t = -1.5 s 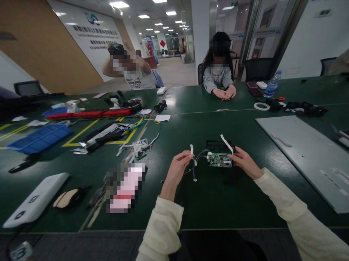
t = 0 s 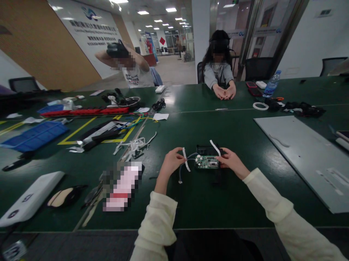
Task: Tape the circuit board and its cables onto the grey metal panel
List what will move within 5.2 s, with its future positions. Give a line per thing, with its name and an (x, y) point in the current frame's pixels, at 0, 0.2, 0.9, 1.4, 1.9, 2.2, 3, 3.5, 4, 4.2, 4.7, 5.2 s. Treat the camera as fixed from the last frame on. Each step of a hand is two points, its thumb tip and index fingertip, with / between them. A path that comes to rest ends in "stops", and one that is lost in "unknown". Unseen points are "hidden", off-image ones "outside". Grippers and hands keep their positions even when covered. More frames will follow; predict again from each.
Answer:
circuit board in black bracket with cables: (208, 161) (196, 158) (188, 152) (188, 152) (188, 152) (188, 152) (188, 152) (188, 152) (188, 152) (188, 152) (188, 152) (196, 158)
white tape strip: (280, 141) (280, 141) (280, 141) (273, 137) (225, 136) (208, 147) (216, 149) (211, 148) (205, 160) (206, 158) (198, 163) (191, 168)
white tape strip: (186, 159) (176, 157) (172, 156) stops
left hand: (186, 160)/(185, 150) (176, 159)/(175, 148) (192, 148)/(191, 137) (209, 151)/(210, 144) (213, 149)/(213, 143) (214, 150)/(214, 151) (212, 149)/(213, 150) (212, 149)/(212, 142) (216, 149)/(218, 144) (214, 149)/(216, 145) (208, 158)/(204, 144) (204, 170)/(201, 147)
right hand: (215, 158)/(216, 150) (204, 156)/(205, 148) (276, 138)/(280, 134) (275, 141)/(276, 140) (237, 144)/(236, 145) (216, 154)/(215, 156) (220, 156)/(217, 146) (219, 155)/(217, 156) (205, 164)/(206, 168) (211, 157)/(208, 154) (275, 142)/(283, 139) (277, 144)/(284, 142)

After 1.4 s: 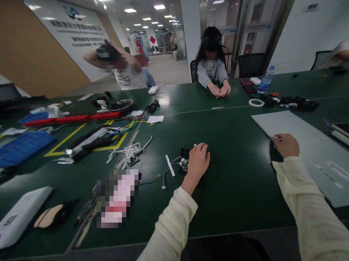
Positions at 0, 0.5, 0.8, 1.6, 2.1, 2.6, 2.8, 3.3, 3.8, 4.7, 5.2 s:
circuit board in black bracket with cables: (187, 164) (187, 164) (187, 164) (187, 164) (187, 164) (187, 164) (187, 164) (187, 164) (197, 168) (201, 165) (200, 165)
grey metal panel: (308, 149) (308, 149) (308, 149) (308, 149) (308, 149) (308, 149) (308, 149) (310, 149) (312, 149) (301, 151) (295, 150)
white tape strip: (276, 138) (230, 145) (209, 153) (217, 155) (212, 153) (206, 166) (207, 166) (199, 169) (192, 175) stops
left hand: (208, 153)/(209, 146) (212, 152)/(213, 145) (214, 153)/(214, 153) (212, 152)/(213, 152) (211, 152)/(211, 144) (216, 152)/(218, 146) (214, 152)/(215, 148) (208, 161)/(203, 146) (204, 174)/(200, 149) (204, 171)/(198, 149) (205, 169)/(199, 147)
right hand: (274, 138)/(275, 137) (237, 144)/(236, 145) (217, 157)/(215, 158) (221, 158)/(217, 148) (220, 157)/(218, 158) (205, 168)/(206, 172) (211, 160)/(208, 157) (274, 140)/(282, 136) (275, 141)/(283, 139) (261, 147)/(267, 141) (259, 149)/(264, 142)

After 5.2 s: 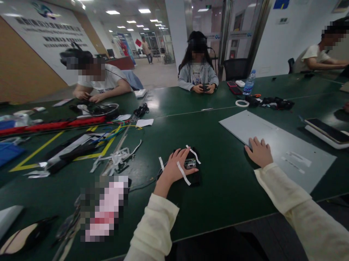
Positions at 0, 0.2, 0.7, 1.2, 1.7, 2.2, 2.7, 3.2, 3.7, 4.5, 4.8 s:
circuit board in black bracket with cables: (190, 162) (192, 164) (194, 168) (196, 175) (199, 169) (203, 170) (210, 168) (217, 173) (211, 174) stops
grey metal panel: (277, 145) (271, 147) (258, 150) (257, 151) (249, 153) (247, 152) (242, 153) stops
white tape strip: (183, 173) (185, 173) (185, 173) (189, 179) (188, 179) (195, 186) (195, 184) (202, 193) (196, 192) (193, 192) (193, 192)
white tape strip: (161, 163) (161, 163) (161, 163) (161, 163) (170, 175) (173, 175) (180, 168) (186, 173) stops
left hand: (197, 170)/(191, 148) (199, 170)/(193, 148) (200, 168)/(194, 149) (203, 174)/(195, 162) (203, 167)/(197, 158) (209, 172)/(200, 154) (215, 174)/(207, 154) (222, 180)/(215, 160) (193, 161)/(191, 154) (186, 177)/(184, 176) (185, 173)/(186, 175)
right hand: (247, 147)/(251, 140) (244, 150)/(247, 142) (235, 160)/(235, 149) (235, 161)/(234, 151) (230, 170)/(227, 157) (230, 170)/(226, 157) (229, 173)/(225, 159) (227, 176)/(225, 157) (212, 181)/(209, 161) (213, 180)/(210, 166) (214, 180)/(211, 168)

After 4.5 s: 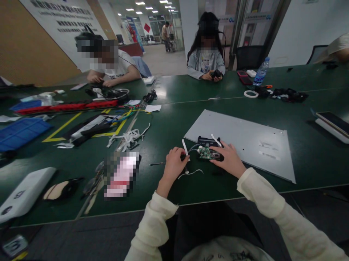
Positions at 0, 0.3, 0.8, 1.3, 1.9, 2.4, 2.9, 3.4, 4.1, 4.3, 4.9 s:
circuit board in black bracket with cables: (208, 151) (209, 150) (221, 137) (222, 133) (228, 128) (228, 128) (228, 128) (228, 128) (203, 139) stops
grey metal panel: (243, 141) (243, 141) (243, 141) (243, 141) (243, 141) (232, 138) (204, 144) stops
white tape strip: (191, 173) (191, 173) (191, 173) (191, 173) (196, 153) (188, 151) (199, 151) (209, 143) (221, 122) (219, 123) (220, 125)
white tape strip: (185, 149) (185, 147) (202, 127) (185, 130) stops
left hand: (187, 156)/(185, 155) (186, 152)/(187, 155) (203, 132)/(203, 133) (194, 132)/(197, 131) (192, 158)/(192, 161) (189, 154)/(189, 157) (200, 156)/(198, 159) (209, 148)/(208, 151) (200, 148)/(203, 135) (201, 147)/(204, 135) (180, 157)/(180, 145)
right hand: (211, 160)/(210, 148) (212, 160)/(210, 150) (226, 141)/(225, 136) (227, 139)/(226, 138) unknown

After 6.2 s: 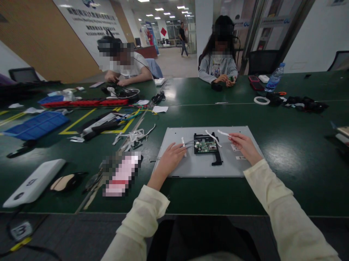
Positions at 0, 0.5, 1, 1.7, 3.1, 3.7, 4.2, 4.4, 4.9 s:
white tape strip: (224, 133) (224, 134) (224, 133) (224, 133) (222, 128) (224, 129) (216, 127) (220, 129) (217, 140)
left hand: (183, 155)/(189, 152) (183, 154)/(190, 147) (183, 153)/(189, 143) (185, 151)/(183, 137) (184, 153)/(185, 143) (212, 136)/(211, 131) (210, 138)/(211, 131) (210, 138)/(210, 130) (209, 132)/(209, 127)
right hand: (232, 137)/(231, 135) (232, 137)/(231, 135) (231, 137)/(230, 135) (233, 137)/(231, 135) (225, 143)/(223, 132) (227, 141)/(226, 133) (221, 144)/(218, 132) (223, 144)/(220, 133) (224, 141)/(223, 141)

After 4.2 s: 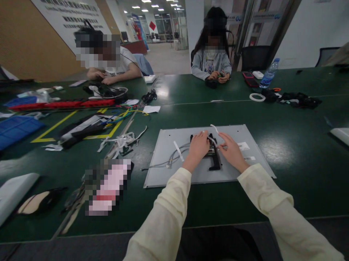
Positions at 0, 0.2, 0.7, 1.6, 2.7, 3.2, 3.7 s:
grey metal panel: (207, 155) (207, 155) (207, 155) (207, 155) (207, 155) (208, 157) (252, 148)
white tape strip: (215, 128) (219, 130) (216, 143) (216, 158) stops
left hand: (208, 140)/(209, 132) (208, 140)/(207, 131) (208, 134)/(207, 128) (213, 159)/(211, 154) (197, 151)/(198, 151) (197, 151)/(198, 151) (199, 152)/(200, 154)
right hand: (221, 147)/(217, 134) (223, 146)/(219, 135) (225, 144)/(223, 143) (222, 156)/(219, 150) (225, 164)/(222, 149) (219, 183)/(214, 158) (237, 159)/(247, 142)

